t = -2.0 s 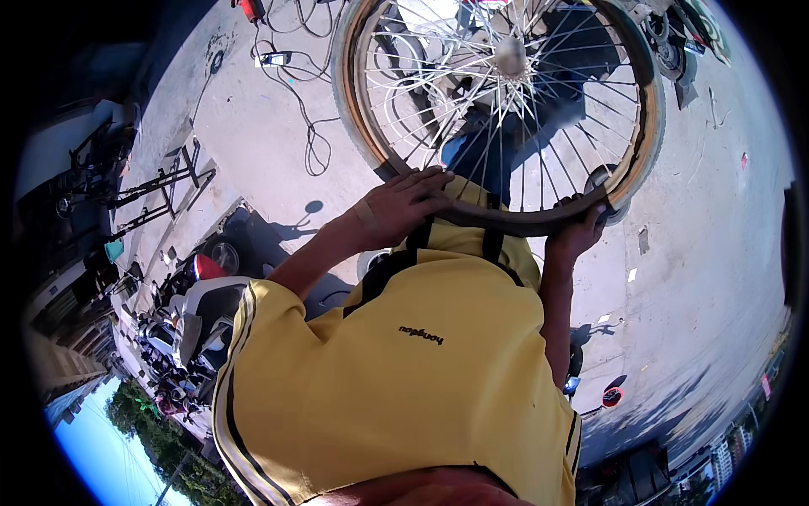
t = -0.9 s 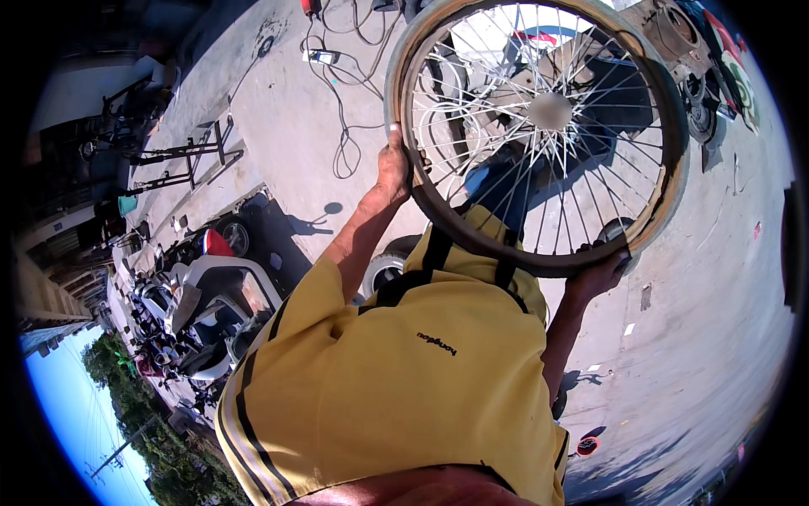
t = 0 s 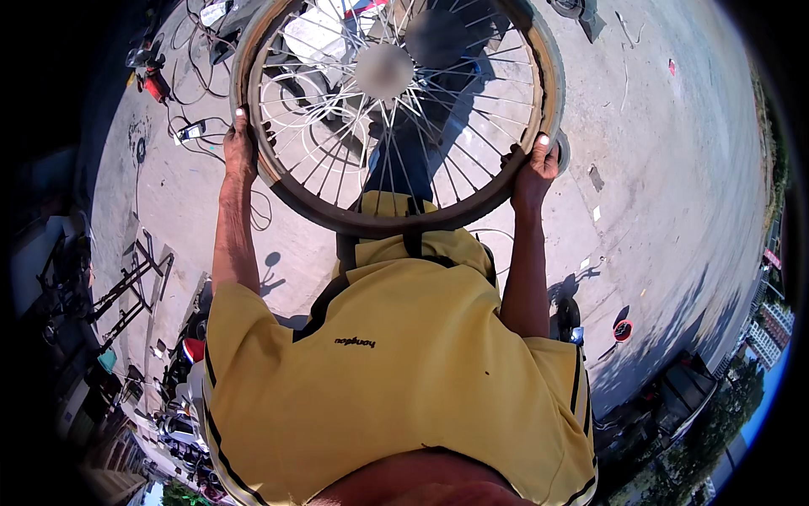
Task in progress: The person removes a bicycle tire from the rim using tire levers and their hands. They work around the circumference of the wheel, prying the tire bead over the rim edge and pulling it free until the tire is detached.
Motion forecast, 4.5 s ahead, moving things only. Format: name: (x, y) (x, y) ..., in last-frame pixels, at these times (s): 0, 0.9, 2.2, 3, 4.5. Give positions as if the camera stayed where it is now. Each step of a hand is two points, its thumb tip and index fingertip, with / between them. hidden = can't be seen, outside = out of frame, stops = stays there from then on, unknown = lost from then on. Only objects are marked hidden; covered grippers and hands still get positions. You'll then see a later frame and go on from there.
spoked bicycle wheel with tire: (386, 73) (382, 74) (383, 80) (401, 77) (401, 79)
left hand: (238, 108)/(253, 117) (236, 83)/(247, 95) (236, 62)/(253, 78) (257, 43)/(270, 57) (286, 164)/(290, 166)
right hand: (545, 134)/(534, 133) (552, 109)/(541, 108) (548, 75)/(534, 87) (556, 60)/(549, 68) (555, 59)/(546, 70)

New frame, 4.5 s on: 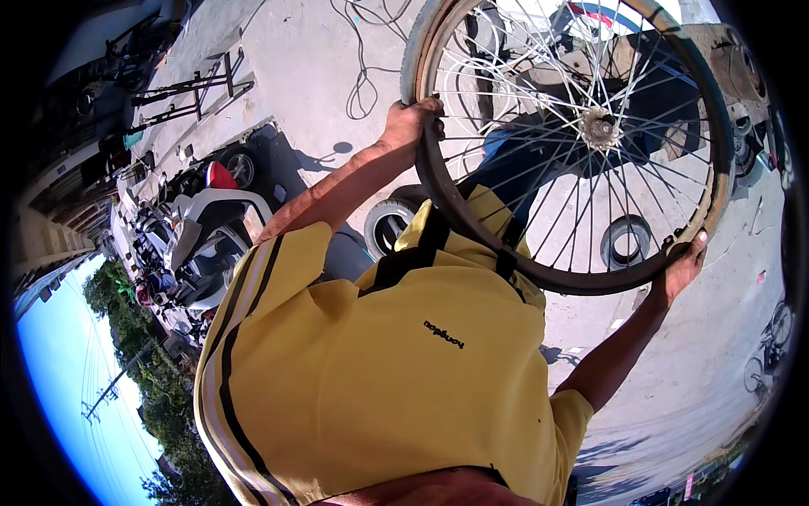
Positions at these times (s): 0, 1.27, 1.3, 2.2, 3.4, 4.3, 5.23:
spoked bicycle wheel with tire: (594, 129) (595, 117) (593, 112) (580, 128) (588, 109) (576, 119) (584, 108)
left hand: (436, 104)/(437, 107) (447, 129)/(452, 132) (447, 129)/(453, 132) (512, 258)/(540, 242) (529, 271)/(558, 252) (529, 269)/(552, 257) (534, 272)/(558, 255)
right hand: (705, 231)/(691, 226) (644, 263)/(650, 257) (627, 269)/(634, 259) (570, 257)/(569, 243) (578, 267)/(579, 251) (602, 251)/(588, 257) (625, 248)/(624, 256)

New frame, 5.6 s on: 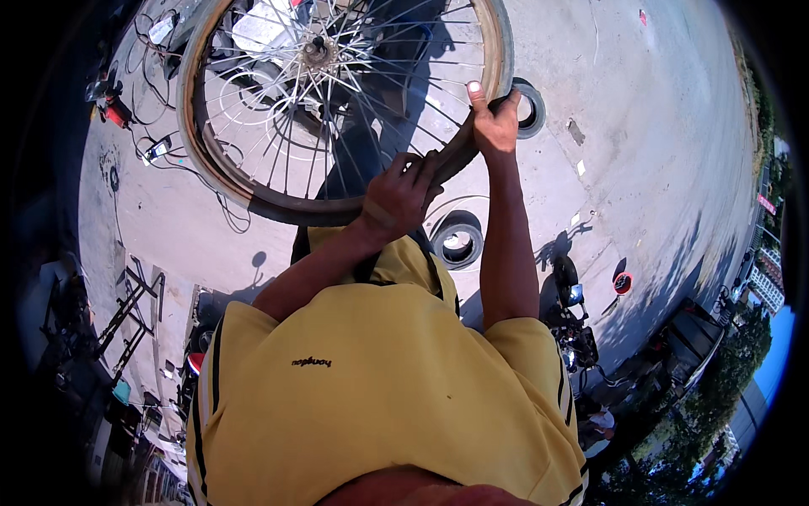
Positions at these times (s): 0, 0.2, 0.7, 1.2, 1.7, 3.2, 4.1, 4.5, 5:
left hand: (437, 191)/(435, 154) (426, 200)/(426, 164) (425, 198)/(427, 163) (420, 187)/(422, 158) (419, 163)/(424, 156) (420, 196)/(411, 168) (427, 194)/(421, 160) (428, 188)/(425, 161) (425, 184)/(423, 158)
right hand: (475, 84)/(507, 85) (498, 64)/(477, 77) (488, 75)/(492, 83) (448, 168)/(445, 163) (442, 179)/(442, 164) (443, 165)/(446, 147) (459, 121)/(459, 123) (463, 113)/(469, 123) (479, 98)/(466, 120)

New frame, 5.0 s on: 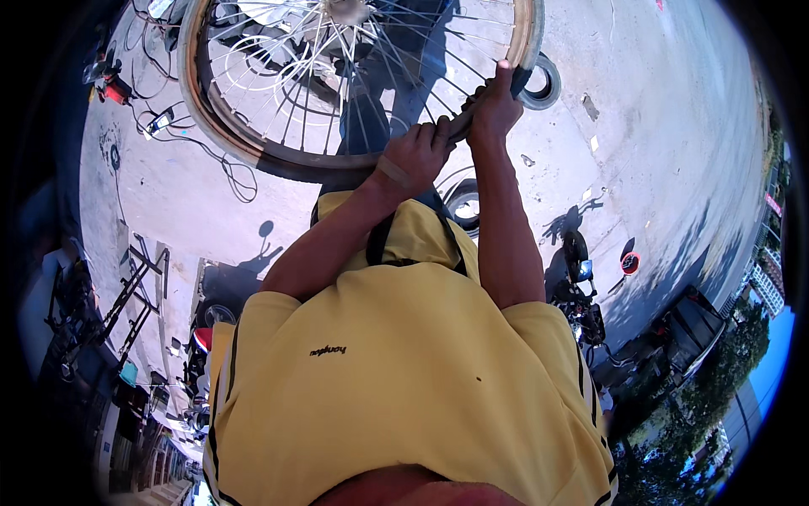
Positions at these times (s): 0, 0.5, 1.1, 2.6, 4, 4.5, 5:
left hand: (448, 149)/(446, 122) (453, 163)/(445, 124) (447, 168)/(436, 141) (424, 158)/(406, 137) (426, 151)/(399, 123) (429, 142)/(407, 136) (433, 143)/(414, 132)
right hand: (505, 63)/(490, 85) (509, 79)/(488, 90) (505, 99)/(490, 103) (453, 138)/(443, 130) (445, 131)/(442, 114) (445, 121)/(448, 111) (467, 110)/(459, 104)

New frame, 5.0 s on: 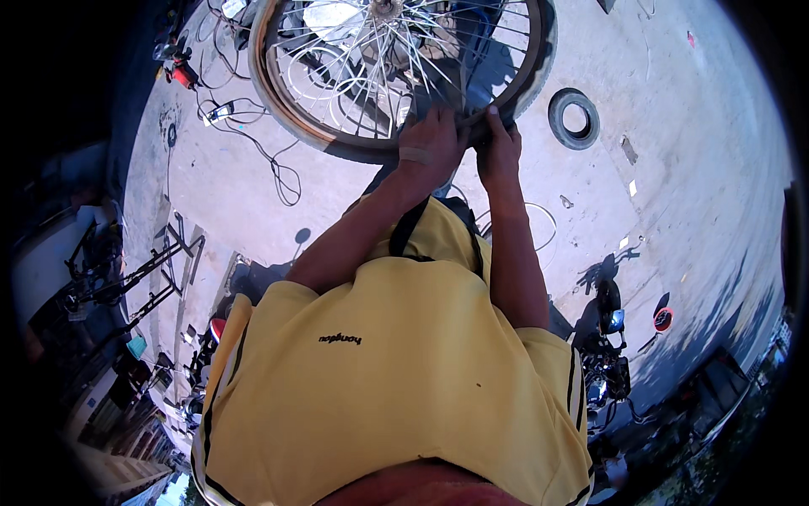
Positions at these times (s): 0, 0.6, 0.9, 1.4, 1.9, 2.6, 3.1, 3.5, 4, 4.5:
spoked bicycle wheel with tire: (387, 9) (395, 23) (392, 19) (394, 16) (399, 23) (391, 28) (388, 17) (388, 12) stops
left hand: (462, 134)/(445, 123) (458, 156)/(459, 130) (458, 147)/(460, 130) (469, 152)/(463, 124) (484, 149)/(478, 128) (438, 162)/(433, 132) (423, 163)/(422, 136) (459, 155)/(456, 121) (447, 157)/(448, 132) (453, 156)/(451, 122)
right hand: (494, 107)/(489, 105) (498, 97)/(492, 109) (505, 89)/(502, 106) (509, 86)/(507, 99) (521, 76)/(533, 93) (476, 144)/(471, 128) (480, 136)/(472, 126) (484, 128)/(474, 124) (482, 125)/(479, 118) (470, 136)/(471, 122)

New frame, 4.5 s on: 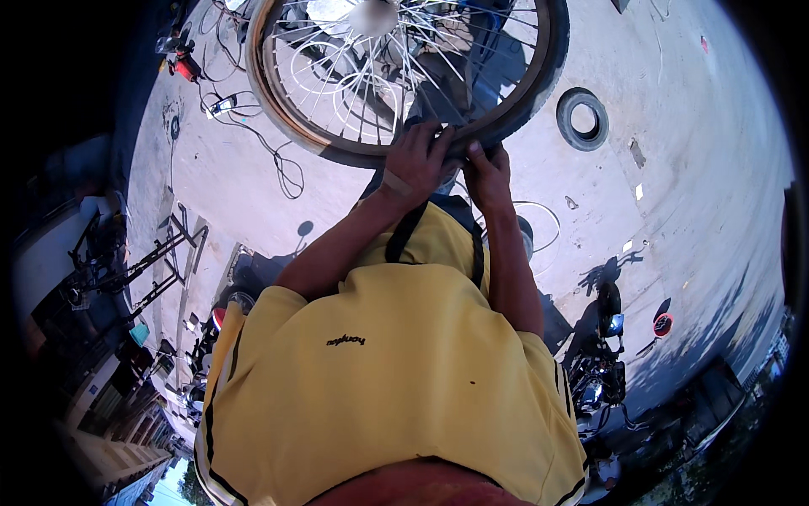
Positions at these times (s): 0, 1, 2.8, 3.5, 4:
left hand: (452, 162)/(450, 128) (450, 147)/(448, 131) (456, 153)/(452, 125) (421, 166)/(416, 135) (389, 167)/(393, 142)
right hand: (470, 142)/(472, 126) (479, 130)/(470, 122) (524, 113)/(499, 94) (517, 114)/(499, 102) (537, 91)/(519, 93)

